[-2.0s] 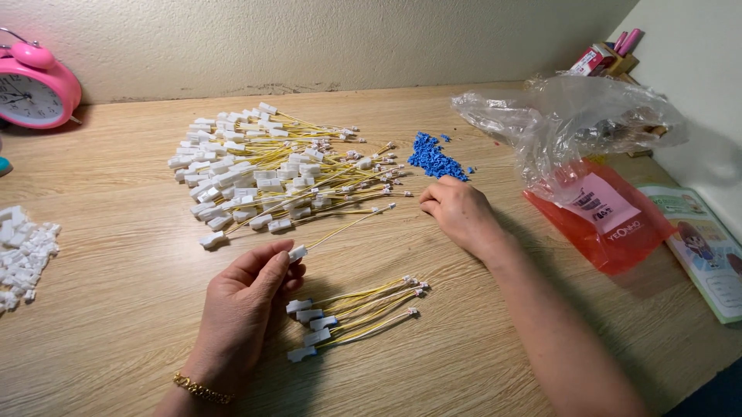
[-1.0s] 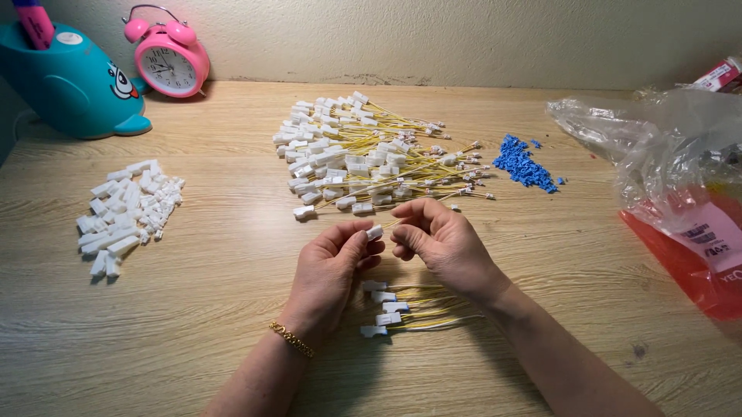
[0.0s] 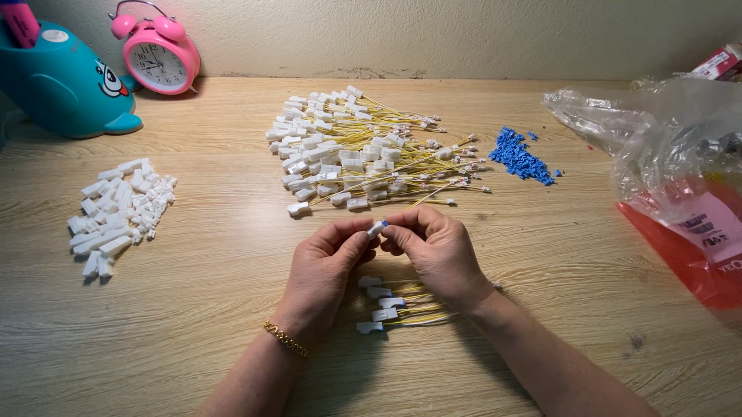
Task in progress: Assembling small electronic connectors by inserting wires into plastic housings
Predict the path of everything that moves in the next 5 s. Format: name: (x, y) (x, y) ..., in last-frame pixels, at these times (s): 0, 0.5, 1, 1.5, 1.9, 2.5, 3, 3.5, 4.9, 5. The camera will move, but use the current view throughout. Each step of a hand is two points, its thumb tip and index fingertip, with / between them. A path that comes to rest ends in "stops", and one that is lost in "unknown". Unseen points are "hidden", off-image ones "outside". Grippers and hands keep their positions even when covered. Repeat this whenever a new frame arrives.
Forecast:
yellow wire with white connector: (376, 229) (369, 227) (366, 227) (368, 229) (368, 230) (370, 230) (372, 230) (369, 232) (376, 271) (376, 271)
yellow wire with white connector: (298, 208) (298, 208) (298, 208) (298, 208) (298, 208) (298, 208) (298, 208) (298, 208) (343, 217) (350, 228)
left hand: (369, 233)/(373, 220) (360, 227)/(367, 218) (352, 226)/(362, 220) (355, 229)/(363, 222) (356, 230)/(362, 223) (358, 235)/(363, 223) (362, 234)/(366, 222) (359, 235)/(363, 223) (357, 225)/(360, 223) (354, 230)/(362, 225)
right hand: (379, 227)/(381, 220) (378, 228)/(376, 218) (378, 233)/(377, 218) (379, 238)/(376, 225) (381, 238)/(376, 226) (381, 237)/(377, 226) (383, 234)/(383, 223) (379, 238)/(376, 227) (373, 208)/(375, 208) (385, 222)/(386, 220)

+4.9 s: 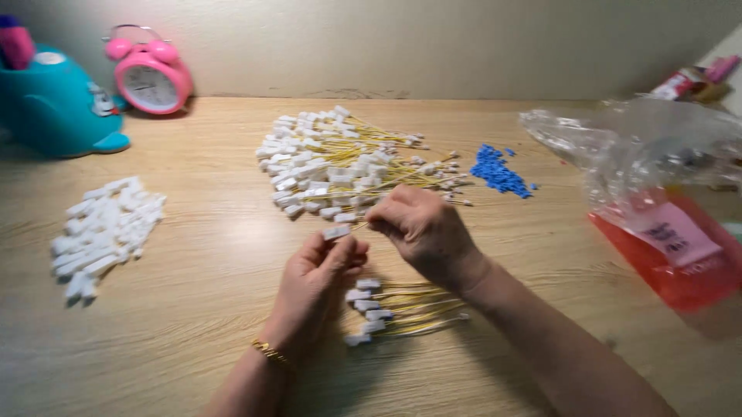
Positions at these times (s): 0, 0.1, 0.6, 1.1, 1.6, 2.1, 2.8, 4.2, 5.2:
yellow wire with white connector: (336, 232) (343, 243) (341, 245) (339, 245) (338, 245) (344, 246) (364, 246) (367, 248) (361, 249)
small blue plastic clip: hidden hidden (535, 186) (536, 185) (536, 184) (541, 182) (372, 246) stops
left hand: (350, 240)/(352, 237) (347, 244)/(354, 240) (339, 241)/(346, 232) (332, 239)/(346, 230) (331, 238)/(345, 231) (338, 241)/(351, 233) (363, 245)/(368, 230) (365, 255)/(371, 240) (352, 237)/(366, 250)
right hand: (365, 223)/(368, 223) (377, 236)/(378, 234) (546, 186)/(538, 180) (535, 185)/(530, 184) (538, 185)/(547, 191) (543, 185)/(539, 195) (372, 234)/(367, 238) (367, 254)/(370, 243) (369, 253)/(369, 243)

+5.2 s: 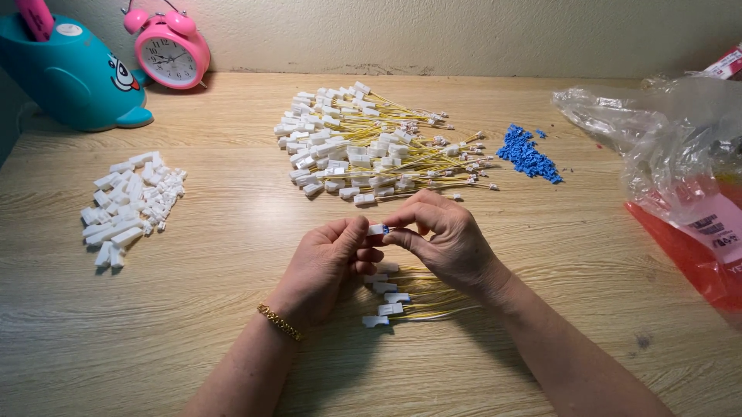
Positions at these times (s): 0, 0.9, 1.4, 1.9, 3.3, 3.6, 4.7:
yellow wire with white connector: (376, 229) (369, 225) (372, 229) (385, 252) (391, 281) stops
yellow wire with white connector: (364, 199) (364, 199) (364, 199) (365, 197) (368, 224) (370, 225) (379, 223)
small blue plastic clip: hidden hidden hidden hidden (561, 179) (538, 186) (388, 221)
left hand: (367, 217)/(381, 230) (359, 213)/(371, 229) (366, 215)/(374, 230) (391, 235)/(388, 236) (363, 226)/(370, 219) (363, 228)/(371, 221) (371, 223)/(376, 219)
right hand: (384, 234)/(384, 223) (376, 235)/(377, 226) (378, 243)/(372, 234) (386, 199)/(388, 196) (583, 191)/(563, 192) (537, 192)/(539, 182) (384, 227)/(380, 211)

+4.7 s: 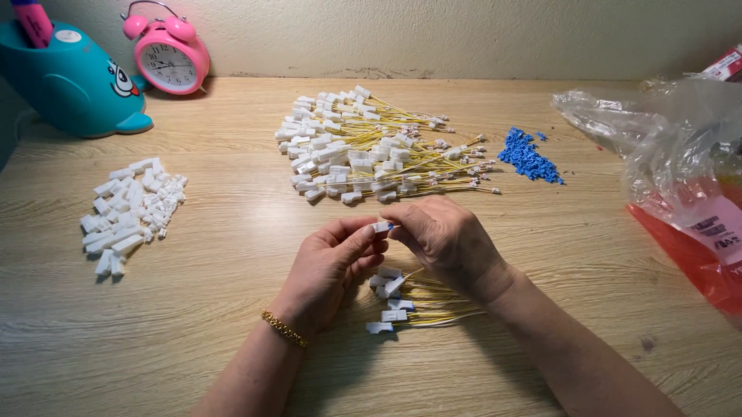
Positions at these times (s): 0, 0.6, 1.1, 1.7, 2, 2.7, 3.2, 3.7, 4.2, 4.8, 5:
yellow wire with white connector: (381, 227) (379, 229) (371, 226) (374, 230) (373, 227) (375, 229) (381, 232) (383, 234) (378, 228) (376, 231) (389, 241)
small blue plastic clip: (391, 225) (388, 226) (380, 225) (383, 230) (382, 225) (383, 228) (390, 232) (393, 234) (388, 228) (385, 228) (395, 242)
left hand: (374, 226)/(379, 223) (367, 231)/(377, 224) (360, 225)/(369, 220) (364, 229)/(371, 223) (362, 228)/(371, 220) (364, 231)/(372, 222) (368, 233)/(377, 227) (370, 233)/(381, 228) (363, 229)/(373, 223) (367, 230)/(375, 223) (386, 240)/(390, 232)
right hand: (388, 231)/(383, 215) (390, 227)/(389, 215) (384, 240)/(376, 225) (387, 250)/(377, 230) (391, 239)/(381, 220) (388, 245)/(380, 226) (393, 238)/(389, 229) (392, 238)/(391, 231) (386, 235)/(386, 225) (386, 247)/(377, 230) (404, 214)/(394, 212)

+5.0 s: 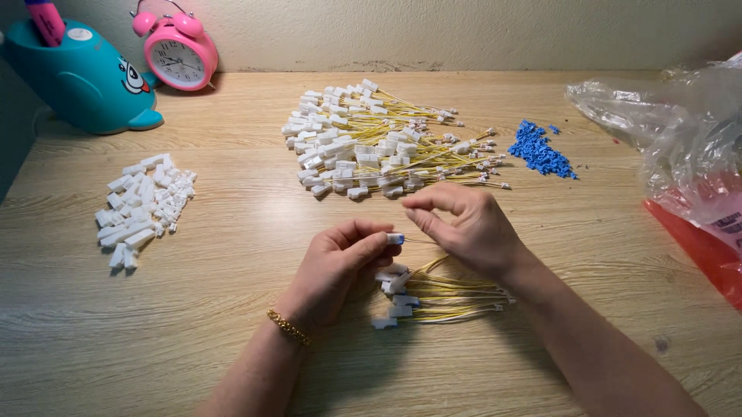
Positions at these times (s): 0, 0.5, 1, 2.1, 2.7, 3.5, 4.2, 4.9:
yellow wire with white connector: (394, 239) (379, 269) stops
yellow wire with white connector: hidden (362, 157) (386, 142) (367, 217) (374, 218) (376, 215) (381, 215) (372, 216)
small blue plastic clip: hidden hidden hidden hidden (535, 174) (389, 206) (391, 206) (382, 211)
left hand: (391, 237)/(396, 229) (381, 232)/(390, 224) (336, 201)/(362, 202) (357, 217)/(370, 211) (364, 220)/(374, 212) (372, 221)/(376, 206) (374, 223)/(377, 208) (364, 218)/(373, 206)
right hand: (409, 211)/(399, 209) (364, 176)/(370, 170) (384, 160)/(386, 157) (592, 186)/(581, 182) (535, 181)/(536, 186) (384, 208)/(390, 204) (388, 208)/(394, 204) (384, 219)/(381, 210)

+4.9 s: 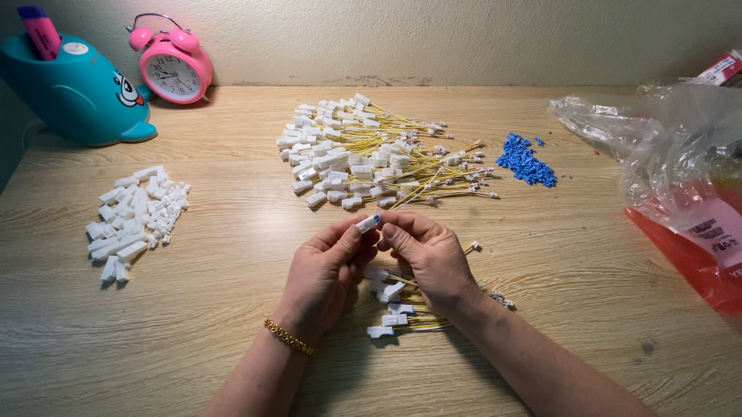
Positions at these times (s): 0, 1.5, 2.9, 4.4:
yellow wire with white connector: (366, 224) (366, 228) (369, 230) (386, 263)
right hand: (379, 227)/(375, 218) (390, 234)/(374, 224) (376, 233)/(379, 229) (358, 177)/(371, 176)

